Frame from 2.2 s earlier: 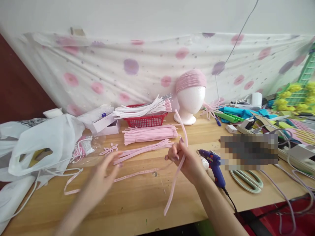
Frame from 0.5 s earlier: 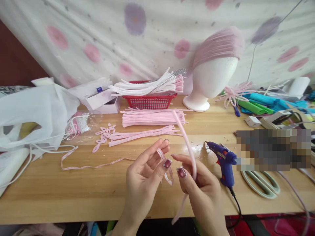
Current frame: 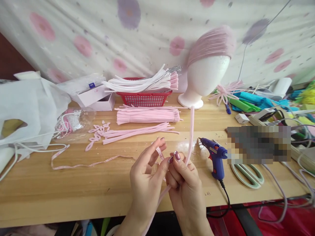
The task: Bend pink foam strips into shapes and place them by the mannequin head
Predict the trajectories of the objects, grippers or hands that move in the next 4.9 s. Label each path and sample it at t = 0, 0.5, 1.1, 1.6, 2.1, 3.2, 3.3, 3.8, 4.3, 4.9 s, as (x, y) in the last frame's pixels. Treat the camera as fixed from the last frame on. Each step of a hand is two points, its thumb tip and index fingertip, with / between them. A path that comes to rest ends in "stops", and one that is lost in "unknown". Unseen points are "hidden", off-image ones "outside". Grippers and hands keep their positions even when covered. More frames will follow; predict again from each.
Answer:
pink fuzzy craft strip: (187, 163) (200, 160) (171, 172) (166, 179) (162, 183) (162, 168) (162, 167) (167, 169) (168, 170) (160, 165)
pink measuring tape: (121, 156) (109, 159) (107, 158) (104, 160) (101, 163) (119, 156) (120, 155) (123, 156) (124, 156) (113, 160)
left hand: (167, 156)/(161, 140) (144, 145)/(135, 134) (139, 148)/(137, 136) (141, 147)/(133, 134) (144, 148)/(139, 138) (157, 160)/(162, 142) (158, 160)/(164, 143) (162, 159)/(168, 147) (163, 158)/(169, 148) (148, 142)/(151, 132)
right hand: (173, 154)/(176, 166) (183, 151)/(188, 152) (172, 177)/(162, 179) unknown

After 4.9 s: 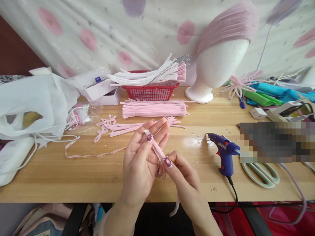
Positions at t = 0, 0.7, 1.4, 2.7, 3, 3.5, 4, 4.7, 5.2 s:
pink fuzzy craft strip: (163, 157) (167, 163) (165, 165) (167, 169) (170, 167) (164, 153) (171, 145) (166, 159) (167, 138)
pink measuring tape: (118, 151) (111, 155) (109, 157) (108, 158) (110, 155) (104, 154) (118, 155) stops
left hand: (152, 135)/(155, 124) (151, 132)/(152, 121) (149, 131)/(151, 116) (151, 132)/(152, 118) (149, 134)/(148, 122) (145, 138)/(148, 137) (152, 158)/(156, 165) (135, 144)/(134, 145) (157, 151)/(159, 149)
right hand: (167, 159)/(166, 174) (167, 157)/(169, 169) (162, 159)/(159, 153) (163, 159)/(157, 162) (164, 159)/(158, 160) (165, 156)/(159, 154) (177, 151)/(169, 144) (185, 138)/(183, 139) (161, 143)/(153, 141)

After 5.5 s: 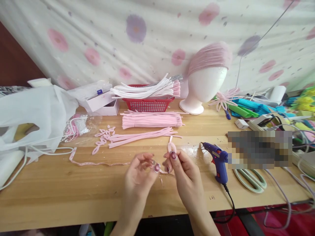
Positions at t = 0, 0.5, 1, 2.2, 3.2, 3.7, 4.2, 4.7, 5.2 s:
pink fuzzy craft strip: (173, 149) (158, 174) (149, 174) (156, 188) (153, 187) (154, 186) (149, 180) (146, 175) (155, 170)
left hand: (160, 161)/(155, 154) (152, 156)/(157, 160) (129, 151)/(130, 148) (150, 167)/(146, 162) (150, 169)/(156, 167) (156, 169)/(161, 171) (149, 166)/(143, 173) (146, 162)/(144, 171) (98, 140)/(92, 138)
right hand: (169, 153)/(162, 162) (157, 177)/(153, 196) (147, 179)/(144, 197) (150, 182)/(153, 200) (149, 181)/(155, 203) (149, 180)/(151, 204) (144, 181)/(146, 195) (142, 176)/(138, 184) (156, 177)/(158, 197)

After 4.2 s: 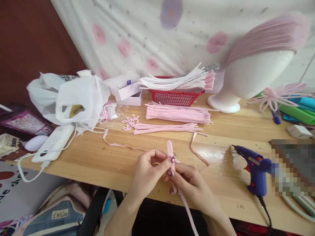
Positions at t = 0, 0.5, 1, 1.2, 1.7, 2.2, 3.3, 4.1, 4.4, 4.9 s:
pink fuzzy craft strip: (173, 170) (170, 165) (179, 162) (178, 176) (241, 181) hidden (204, 169) (209, 169) (205, 174) (201, 169)
pink measuring tape: (144, 150) (144, 150) (144, 150) (144, 150) (183, 158) (166, 147) (165, 147) (169, 149) stops
left hand: (174, 157)/(167, 162) (172, 152)/(168, 161) (128, 125)/(123, 123) (162, 140)/(160, 136) (199, 137)/(195, 137) (187, 128)/(183, 141) (193, 143)/(196, 144) (194, 148)/(200, 137) (197, 155)/(190, 129) (196, 153)/(200, 140)
right hand: (167, 169)/(168, 183) (167, 165)/(161, 171) (181, 169)/(181, 188) (183, 184)/(190, 209) (238, 181)/(229, 203) unknown

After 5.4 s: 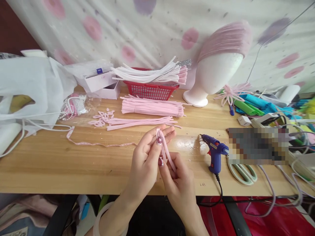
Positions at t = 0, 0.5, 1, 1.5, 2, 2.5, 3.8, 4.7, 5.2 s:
pink fuzzy craft strip: (170, 161) (167, 154) (170, 157) (174, 158) (173, 160) (172, 164) (174, 160) (165, 159) (162, 155)
pink measuring tape: (130, 144) (129, 143) (130, 144) (131, 143) (131, 143) (128, 144) (122, 147) (132, 143) (132, 143)
left hand: (162, 137)/(165, 126) (165, 135)/(167, 126) (166, 135)/(169, 128) (167, 136)/(170, 127) (167, 139)/(169, 128) (165, 136)/(167, 127) (155, 137)/(156, 135) (164, 145)/(162, 146) (163, 155)/(164, 158)
right hand: (160, 161)/(158, 162) (167, 159)/(161, 164) (168, 160)/(166, 168) (169, 162)/(170, 169) (168, 161)/(167, 171) (161, 165)/(158, 168) (164, 164)/(160, 172) (168, 162)/(164, 171) (169, 159)/(166, 168)

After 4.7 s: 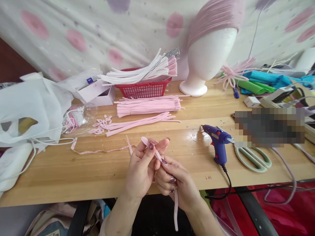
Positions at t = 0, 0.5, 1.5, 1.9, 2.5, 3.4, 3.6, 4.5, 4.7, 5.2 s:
pink fuzzy craft strip: (159, 158) (157, 154) (154, 172) (153, 185) (156, 155) (157, 172) (157, 176) (159, 165) (156, 179) (157, 163)
left hand: (156, 144)/(155, 146) (158, 154)/(161, 157) (150, 169)/(157, 174) (153, 172)/(144, 179) unknown
right hand: (163, 161)/(160, 170) (163, 158)/(162, 168) (163, 171)/(176, 176) (170, 178)/(179, 180) (166, 158)/(167, 164) (168, 172)/(173, 174) (166, 170)/(168, 175) (170, 167)/(173, 174) (169, 172)/(168, 180) (167, 168)/(170, 178)

